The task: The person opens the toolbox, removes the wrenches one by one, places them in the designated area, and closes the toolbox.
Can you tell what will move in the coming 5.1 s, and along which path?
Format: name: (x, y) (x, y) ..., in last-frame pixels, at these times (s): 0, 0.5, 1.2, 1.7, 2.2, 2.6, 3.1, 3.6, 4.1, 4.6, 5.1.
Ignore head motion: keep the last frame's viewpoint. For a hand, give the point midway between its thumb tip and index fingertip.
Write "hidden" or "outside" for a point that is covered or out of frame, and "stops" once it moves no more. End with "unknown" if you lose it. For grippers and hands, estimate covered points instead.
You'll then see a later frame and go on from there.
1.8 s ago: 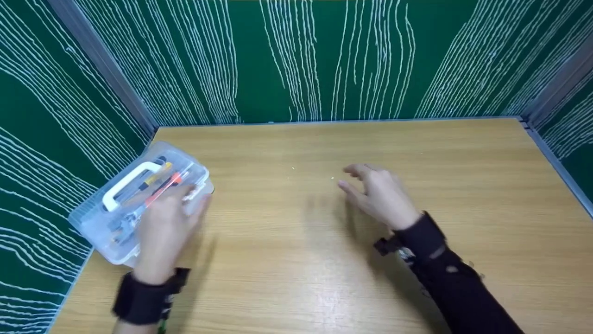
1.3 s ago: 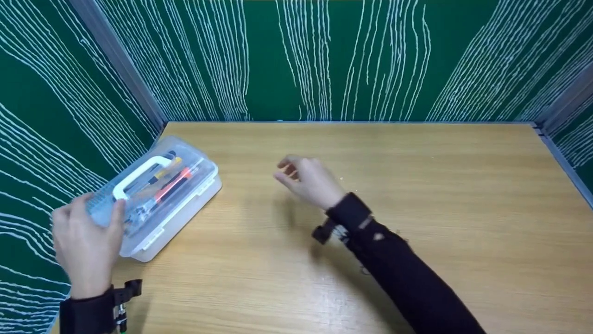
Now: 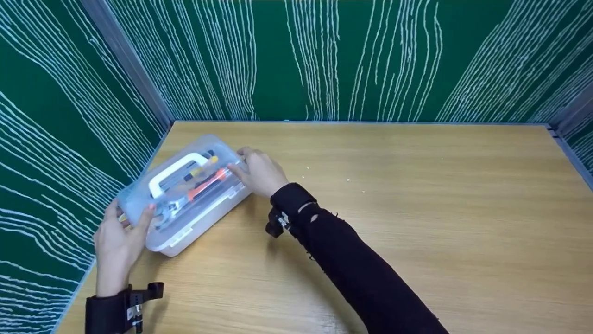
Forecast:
clear-lidded white plastic toolbox: (185, 195) (197, 189) (227, 176) (253, 173) (284, 171) (303, 172) (320, 179) (321, 180) (321, 180) (327, 181) (338, 187)
left hand: (143, 200) (156, 192) (190, 172) (217, 165) (249, 159) (266, 156) (284, 157) (281, 168) (281, 178) (285, 171) (294, 166)
right hand: (245, 157) (256, 153) (287, 149) (313, 152) (346, 160) (367, 171) (386, 195) (392, 147) (383, 144) (395, 154) (407, 181)

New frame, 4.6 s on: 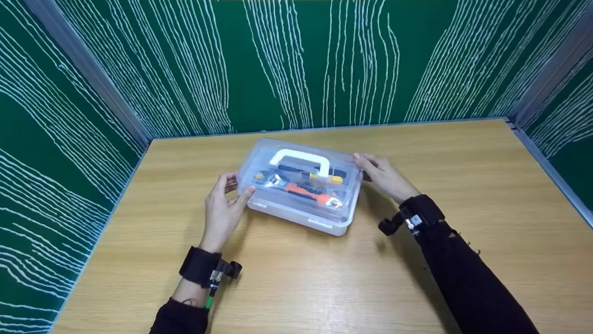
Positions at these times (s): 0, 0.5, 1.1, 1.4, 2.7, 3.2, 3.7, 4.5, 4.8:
clear-lidded white plastic toolbox: (300, 186) (311, 190) (318, 194) stops
left hand: (260, 179) (268, 174) (290, 179) (291, 175) (295, 177) (296, 177) (325, 214) (332, 226) (333, 226)
right hand: (364, 155) (376, 180) (379, 204) (372, 221) (363, 221) (367, 219) (368, 192) (359, 187) (360, 187)

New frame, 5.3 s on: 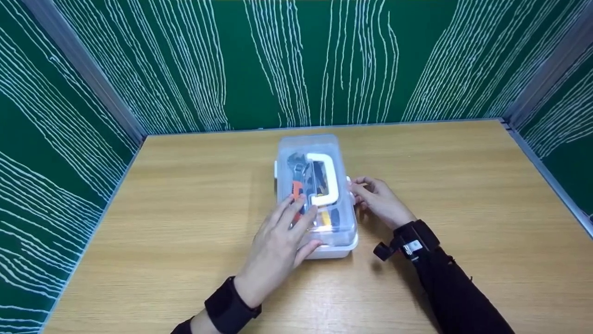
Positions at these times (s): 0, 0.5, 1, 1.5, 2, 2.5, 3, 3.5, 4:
left hand: (332, 225) (331, 224) (331, 223) (331, 223) (331, 223) (331, 223) (331, 224) (329, 222) (300, 195)
right hand: (360, 184) (360, 183) (361, 182) (363, 180) (369, 182) (373, 191) (364, 197) (361, 193) (361, 185)

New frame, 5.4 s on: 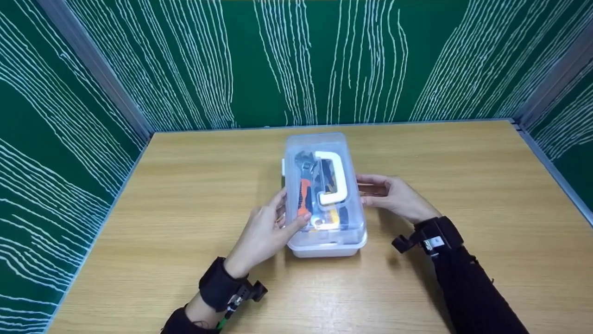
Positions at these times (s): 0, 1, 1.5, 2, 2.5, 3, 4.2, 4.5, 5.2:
clear-lidded white plastic toolbox: (324, 194) (334, 190) (336, 188) (336, 188) (335, 188) stops
left hand: (311, 197) (315, 195) (317, 193) (316, 195) (365, 215) (383, 211) (376, 209) (371, 206) (357, 204)
right hand: (368, 187) (376, 179) (378, 175) (377, 170) (376, 166) (376, 165) (376, 176) stops

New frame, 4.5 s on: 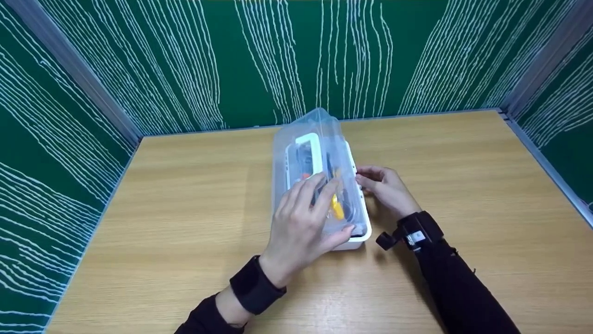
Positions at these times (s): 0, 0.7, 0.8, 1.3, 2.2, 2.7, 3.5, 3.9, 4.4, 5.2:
clear-lidded white plastic toolbox: (322, 184) (320, 185) (320, 185) (319, 185) (316, 186) (312, 186) (303, 186) (299, 187) stops
left hand: (358, 202) (345, 201) (343, 201) (330, 197) (298, 195) (285, 196) (262, 200) (250, 202) (242, 206) (236, 211)

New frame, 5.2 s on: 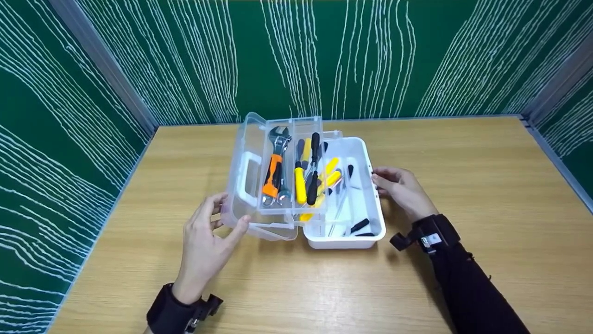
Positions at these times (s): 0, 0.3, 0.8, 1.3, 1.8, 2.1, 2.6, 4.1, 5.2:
left hand: (252, 204) (250, 205) (247, 211) (246, 214) (247, 217) (248, 220) (249, 224) (266, 215) (261, 212)
right hand: (383, 171) (383, 171) (383, 171) (383, 171) (382, 170) (382, 170) (383, 170) (397, 163) (403, 153)

